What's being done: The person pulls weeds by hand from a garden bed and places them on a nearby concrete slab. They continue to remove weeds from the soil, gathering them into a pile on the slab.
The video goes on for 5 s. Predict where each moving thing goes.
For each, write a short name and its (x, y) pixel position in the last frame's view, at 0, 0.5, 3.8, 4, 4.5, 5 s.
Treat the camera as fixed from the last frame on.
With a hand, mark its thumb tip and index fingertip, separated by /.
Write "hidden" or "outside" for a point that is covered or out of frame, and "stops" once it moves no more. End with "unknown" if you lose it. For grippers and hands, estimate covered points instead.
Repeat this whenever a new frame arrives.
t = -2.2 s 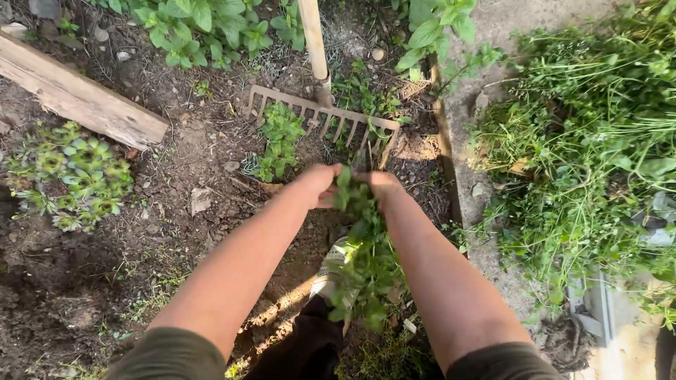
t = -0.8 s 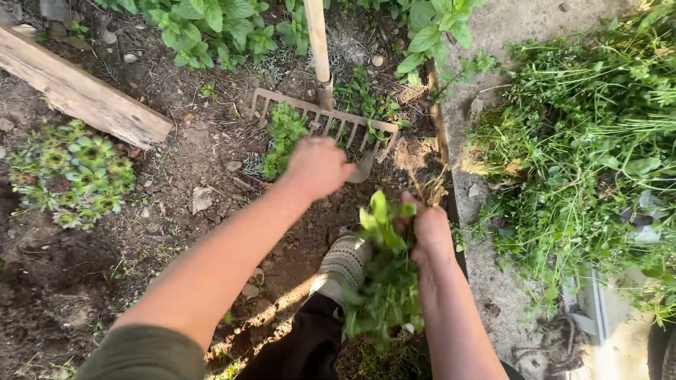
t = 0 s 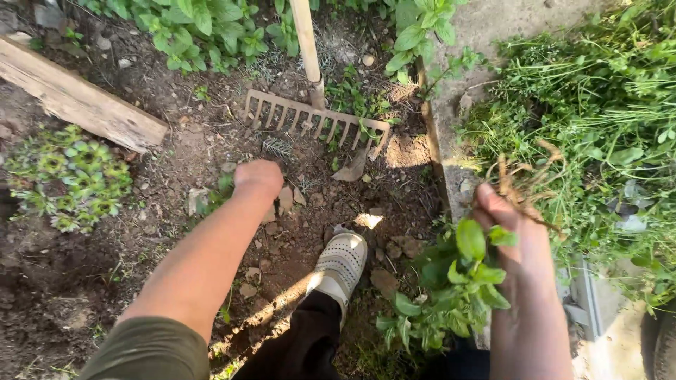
large bunch of leafy weeds with roots: (465, 264) (370, 270) (656, 122) (675, 112) (665, 66) (665, 66)
small-leaved light green weed: (217, 195) (258, 257) hidden hidden hidden hidden
large pile of green weeds: (581, 148) (581, 148) (671, 143) (649, 126) (641, 92) (641, 92)
left hand: (270, 183)/(268, 191) (307, 177)/(304, 186) unknown
right hand: (479, 193)/(473, 220) (358, 196)/(362, 209) (507, 239)/(496, 199) (556, 192)/(515, 180) (514, 132)/(524, 113) (407, 235)/(402, 211)

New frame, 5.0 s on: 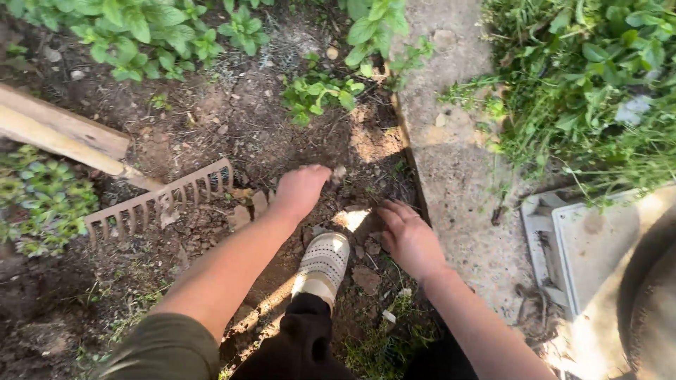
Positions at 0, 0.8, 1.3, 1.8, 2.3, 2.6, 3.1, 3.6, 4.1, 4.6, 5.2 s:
low clump of leafy weeds: (320, 93) (320, 93) (320, 93) (320, 93) (320, 93) (320, 93) (320, 93) (320, 93) (289, 93) (294, 87) (300, 82)
left hand: (316, 180)/(327, 177) (345, 188)/(350, 173) (332, 204)/(330, 202) (319, 150)/(318, 158) (529, 141)/(491, 107) (402, 178)/(397, 163) (411, 185)/(404, 190) (393, 161)/(393, 160) (334, 100)/(329, 104) (331, 106)/(340, 121) (340, 120)/(344, 121)
right hand: (385, 233)/(378, 210) (392, 216)/(393, 209) (394, 184)/(402, 168) (409, 210)/(410, 206) (525, 150)/(552, 131) (428, 238)/(463, 226) (424, 245)/(466, 229) (426, 244)/(452, 240) (422, 243)/(452, 239) (349, 102)/(349, 123) (340, 103)/(338, 119)

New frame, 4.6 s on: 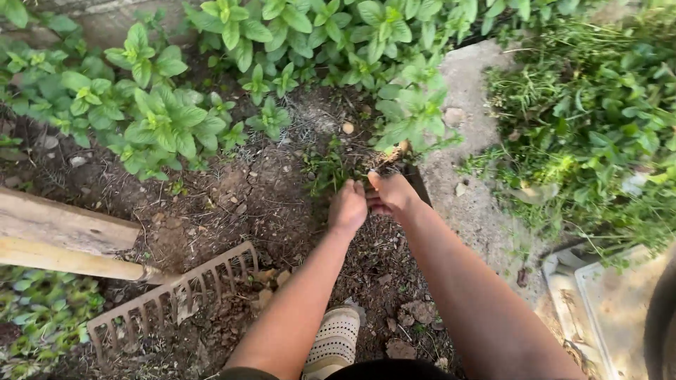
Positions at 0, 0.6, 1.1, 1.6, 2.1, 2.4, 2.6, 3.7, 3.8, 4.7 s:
low clump of leafy weeds: (330, 172) (335, 167) (338, 168) (338, 168) (338, 168) (338, 168) (338, 168) (338, 168) (338, 168) (346, 166)
left hand: (361, 183)/(366, 193) (374, 199)/(374, 196) (401, 230)/(400, 235) (398, 177)/(403, 189) (392, 192)/(400, 197) (397, 213)/(405, 219) (387, 147)/(381, 129) (382, 203)/(382, 197) (380, 205)/(380, 198) (356, 169)/(325, 155)
right hand: (371, 172)/(368, 188) (361, 172)/(358, 186) (388, 186)/(391, 179) (404, 198)/(407, 206) (399, 183)/(403, 196) (401, 181)/(396, 192) (418, 158)/(410, 172) (374, 152)/(366, 165) (374, 152)/(366, 166) (365, 165)/(362, 178)

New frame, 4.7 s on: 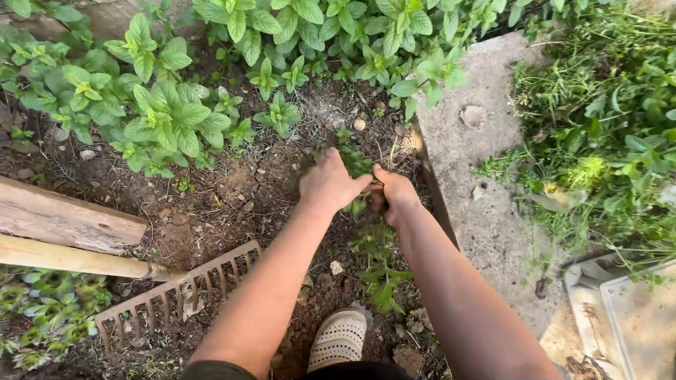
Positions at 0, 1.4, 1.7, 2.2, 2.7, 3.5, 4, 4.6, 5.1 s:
low clump of leafy weeds: (354, 169) (393, 197) (359, 241) (361, 247) (375, 254) (422, 193) stops
left hand: (364, 172)/(332, 157) (378, 224)/(374, 222) (336, 169)/(309, 157) (333, 179)/(330, 187) (373, 195)/(366, 199) (331, 141)/(323, 126) (291, 176)/(290, 161) (287, 172)/(290, 157) (334, 208)/(335, 177)
right hand: (375, 167)/(372, 181) (400, 174)/(396, 190) (363, 161)/(367, 190) (373, 180)/(366, 194) (384, 190)/(386, 196) (373, 175)/(366, 157) (368, 162)/(364, 158) (364, 195)/(353, 180) (383, 169)/(374, 151)

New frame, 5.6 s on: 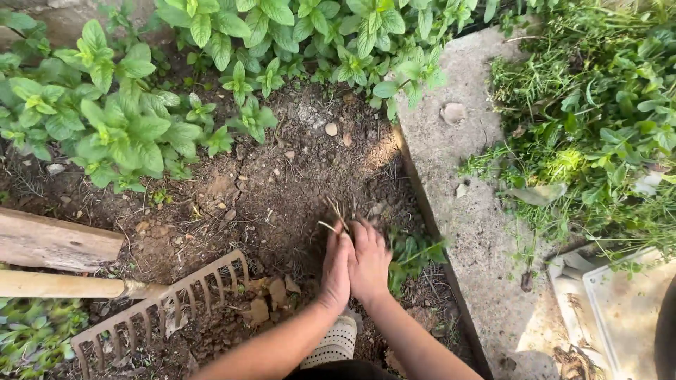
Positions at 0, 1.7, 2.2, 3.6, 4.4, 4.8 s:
small mint sprig: (254, 119) (254, 119) (254, 119) (254, 119) (251, 124) (235, 126)
left hand: (355, 237)/(354, 215) (165, 194)/(168, 200) (206, 197)/(204, 217) (245, 174)/(254, 179) (242, 158)/(244, 151) (251, 159)/(245, 152)
right hand: (344, 236)/(350, 222) (472, 154)/(482, 135) (400, 192)/(405, 184) (264, 196)/(269, 196) (265, 125)/(256, 143) (231, 117)/(227, 132)

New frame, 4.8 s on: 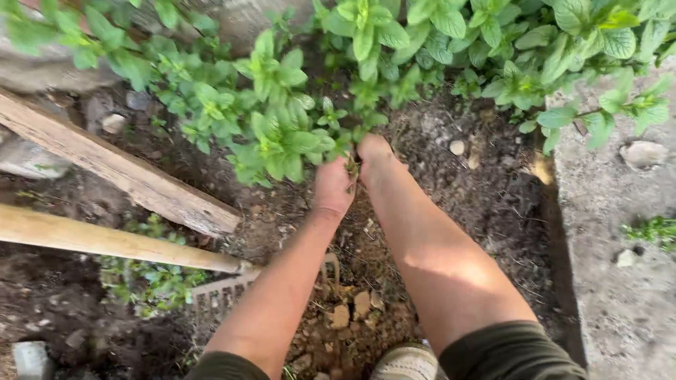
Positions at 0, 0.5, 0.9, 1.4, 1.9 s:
small mint sprig: (354, 129) (525, 259) outside hidden hidden
left hand: (361, 164)/(356, 156) (489, 255)/(487, 251) outside outside outside
right hand: (350, 117)/(342, 131) (482, 214)/(472, 217) (592, 337)/(610, 343) outside outside

